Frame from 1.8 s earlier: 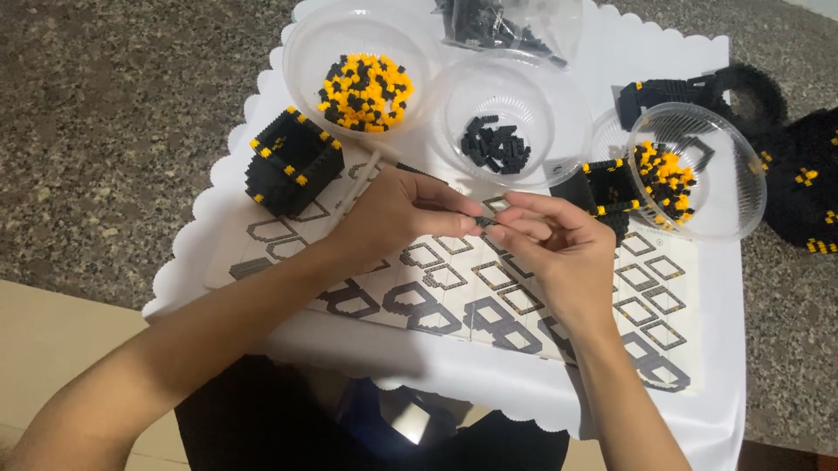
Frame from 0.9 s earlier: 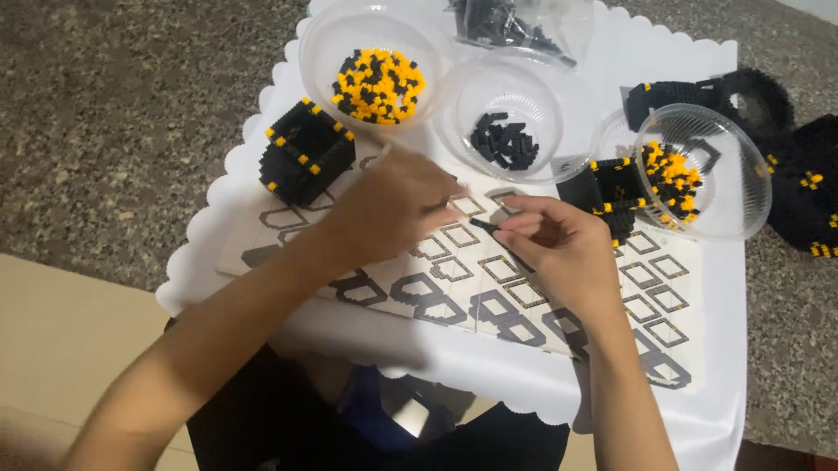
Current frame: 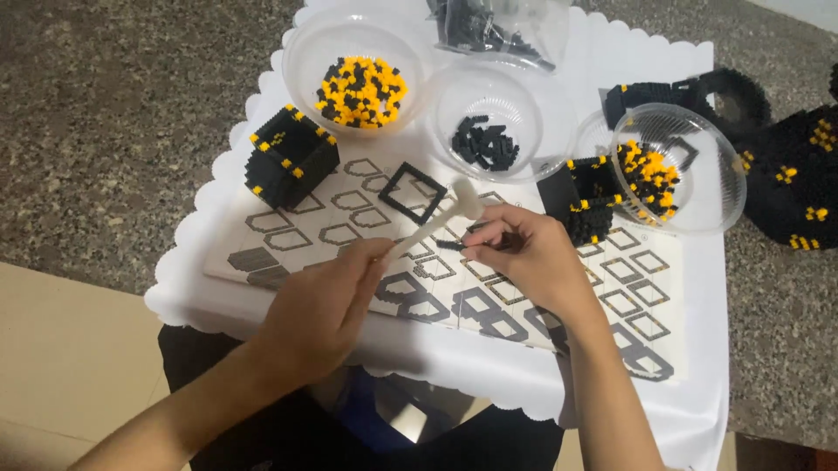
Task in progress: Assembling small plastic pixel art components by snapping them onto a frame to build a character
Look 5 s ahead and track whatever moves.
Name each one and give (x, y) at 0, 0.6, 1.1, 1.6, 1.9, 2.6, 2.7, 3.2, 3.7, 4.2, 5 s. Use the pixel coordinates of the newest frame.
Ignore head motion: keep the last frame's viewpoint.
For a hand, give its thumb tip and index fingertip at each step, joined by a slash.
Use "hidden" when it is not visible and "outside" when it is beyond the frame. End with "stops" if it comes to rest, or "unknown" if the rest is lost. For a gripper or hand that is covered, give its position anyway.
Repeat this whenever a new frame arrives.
small white plastic mallet: (435, 222) (430, 251) (438, 249) (447, 229) (356, 181) (277, 111) (289, 102) (457, 241) (446, 237) (397, 203) (307, 214)
left hand: (380, 268)/(390, 249) (381, 307)/(389, 269) (386, 305)/(398, 275) (386, 279)/(391, 256) (326, 214)/(332, 200) (264, 175)/(284, 183) (277, 165)/(295, 171) (411, 228)/(425, 226) (399, 233)/(416, 224) (338, 227)/(350, 216) (266, 222)/(272, 210)

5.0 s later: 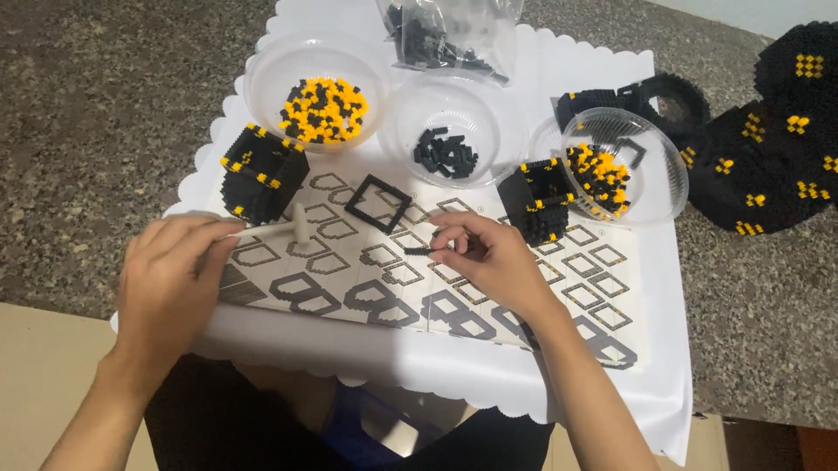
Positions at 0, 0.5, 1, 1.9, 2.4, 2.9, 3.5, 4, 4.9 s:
small white plastic mallet: (272, 230) (227, 185) (134, 117) (281, 184) (288, 174) stops
thin black brick strip: (419, 251) (421, 251) (421, 250) (419, 250) (421, 246) (427, 241) (435, 236) (470, 214) (463, 210)
black and yellow hollow brick block: (263, 174) (263, 174) (263, 174) (257, 189) (252, 198) stops
left hand: (231, 240)/(238, 229) (212, 226)/(242, 223) (202, 150)/(191, 133) (274, 202)/(265, 190) (373, 273)/(375, 268) (467, 226)/(464, 220) (418, 170)/(426, 172) (460, 217)/(458, 188) (452, 213)/(455, 201)
right hand: (434, 254)/(430, 225) (435, 253)/(431, 224) (435, 253)/(431, 226) (432, 254)/(428, 223) (438, 252)/(430, 227) (454, 244)/(448, 224) (449, 244)/(443, 232) (486, 222)/(491, 192) (484, 223)/(489, 194)

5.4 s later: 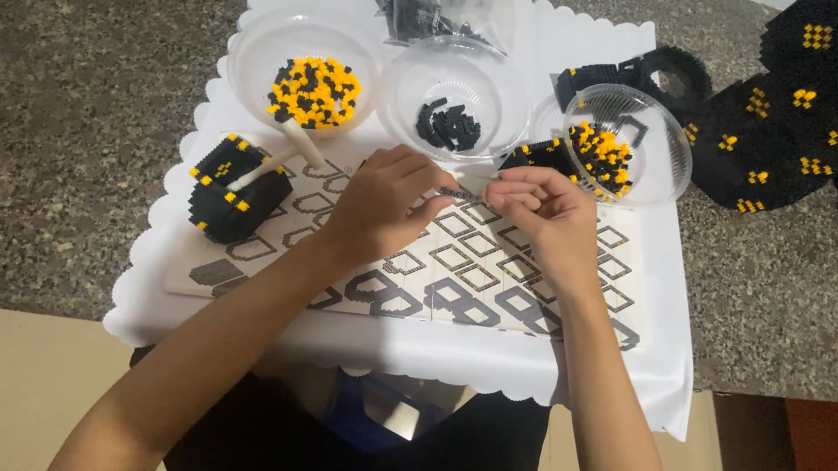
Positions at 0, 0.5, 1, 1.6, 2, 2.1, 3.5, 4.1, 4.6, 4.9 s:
thin black brick strip: (460, 195) (462, 196) (463, 197) (415, 133) (422, 134) (422, 136) (450, 214) (447, 205) (444, 196) (442, 198)
left hand: (450, 199)/(452, 186) (450, 200)/(452, 189) (449, 198)/(453, 188) (414, 140)/(415, 125) (413, 145)/(412, 128) (412, 145)/(412, 131) (460, 228)/(459, 216) (445, 176)/(436, 169) (450, 207)/(455, 193) (450, 205)/(463, 195)
right hand: (495, 202)/(501, 175) (500, 200)/(508, 173) (501, 197)/(509, 173) (504, 130)/(511, 115) (437, 150)/(437, 133) (437, 149)/(434, 135) (461, 223)/(456, 207) (484, 199)/(474, 191) (483, 210)/(473, 201) (475, 214)/(469, 201)

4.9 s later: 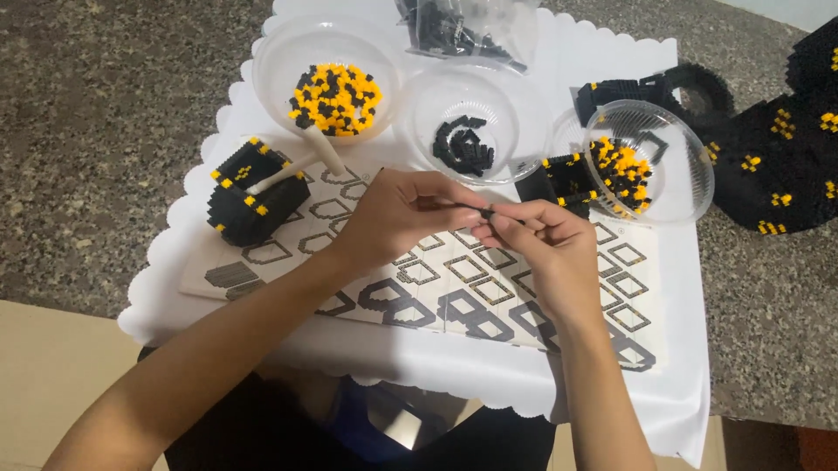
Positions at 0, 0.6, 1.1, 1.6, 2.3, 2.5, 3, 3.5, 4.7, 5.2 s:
small white plastic mallet: (296, 166) (296, 166) (296, 166) (296, 166) (296, 166) (296, 166) (296, 166) (296, 166) (296, 166) (365, 176)
thin black brick strip: (466, 207) (468, 207) (468, 210) (471, 214) (470, 218) (468, 217) (471, 214) (477, 216) (449, 222) (463, 231)
left hand: (474, 214)/(487, 204) (474, 217)/(484, 205) (474, 221)/(481, 213) (471, 225)/(482, 212) (470, 224)/(477, 212) (469, 223)/(476, 211) (469, 221)/(478, 210) (468, 215)/(478, 204) (318, 179)/(307, 162) (396, 195)/(408, 182)
right hand: (496, 224)/(490, 210) (493, 222)/(490, 207) (485, 223)/(486, 207) (485, 228)/(485, 208) (480, 228)/(480, 209) (471, 230)/(475, 207) (481, 227)/(487, 200) (487, 226)/(488, 198) (452, 228)/(456, 214) (471, 238)/(467, 214)

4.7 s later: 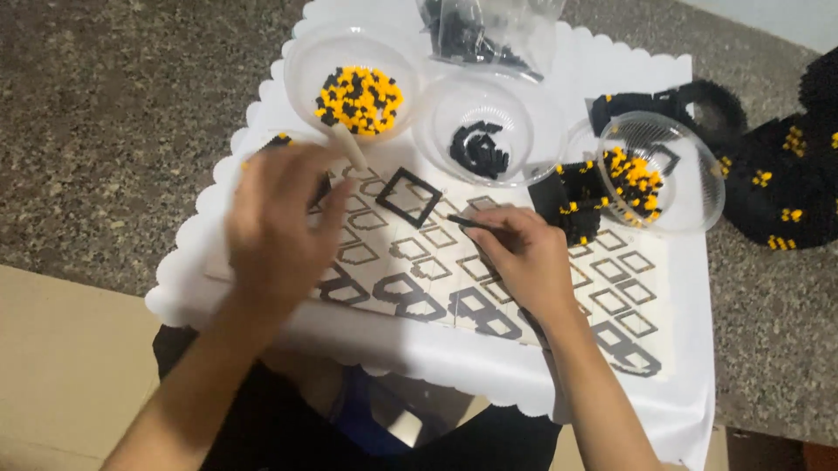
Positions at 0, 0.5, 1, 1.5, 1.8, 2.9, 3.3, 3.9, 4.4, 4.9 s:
small white plastic mallet: (343, 147) (397, 175) (486, 202) (466, 226) (478, 217) (353, 154) stops
thin black brick strip: (466, 222) (479, 232) (477, 236) (483, 246) (483, 233) (487, 240) (497, 244) (504, 215) (492, 191) (497, 222)
left hand: (349, 174)/(339, 157) (420, 192)/(432, 181) (445, 227)/(451, 211) (425, 245)/(445, 233) (437, 235)/(452, 218) (320, 167)/(310, 116) (475, 237)/(480, 244) (500, 205)/(505, 203) (463, 195)/(482, 174) (486, 192)/(483, 176)
right hand: (469, 229)/(473, 216) (486, 240)/(483, 217) (497, 250)/(493, 210) (502, 254)/(496, 210) (500, 251)/(495, 209) (566, 193)/(556, 180) (562, 191)/(553, 184) (511, 224)/(519, 199) (512, 207)/(515, 178) (520, 224)/(505, 202)

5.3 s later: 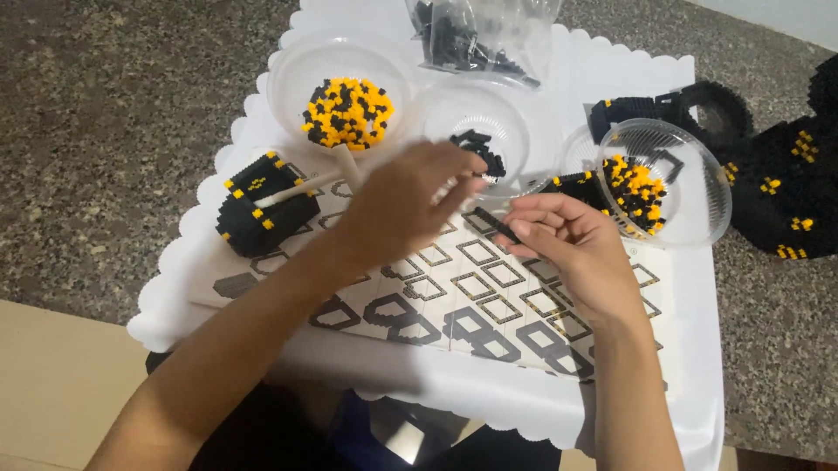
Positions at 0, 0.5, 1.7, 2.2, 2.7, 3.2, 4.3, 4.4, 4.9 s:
left hand: (477, 177)/(479, 176) (345, 130)/(368, 130) (345, 145)/(370, 137) (337, 137)/(363, 122) (337, 135)/(363, 131) (360, 145)/(373, 131) (502, 232)/(502, 212) (500, 224)/(498, 204) (484, 206)/(486, 192)

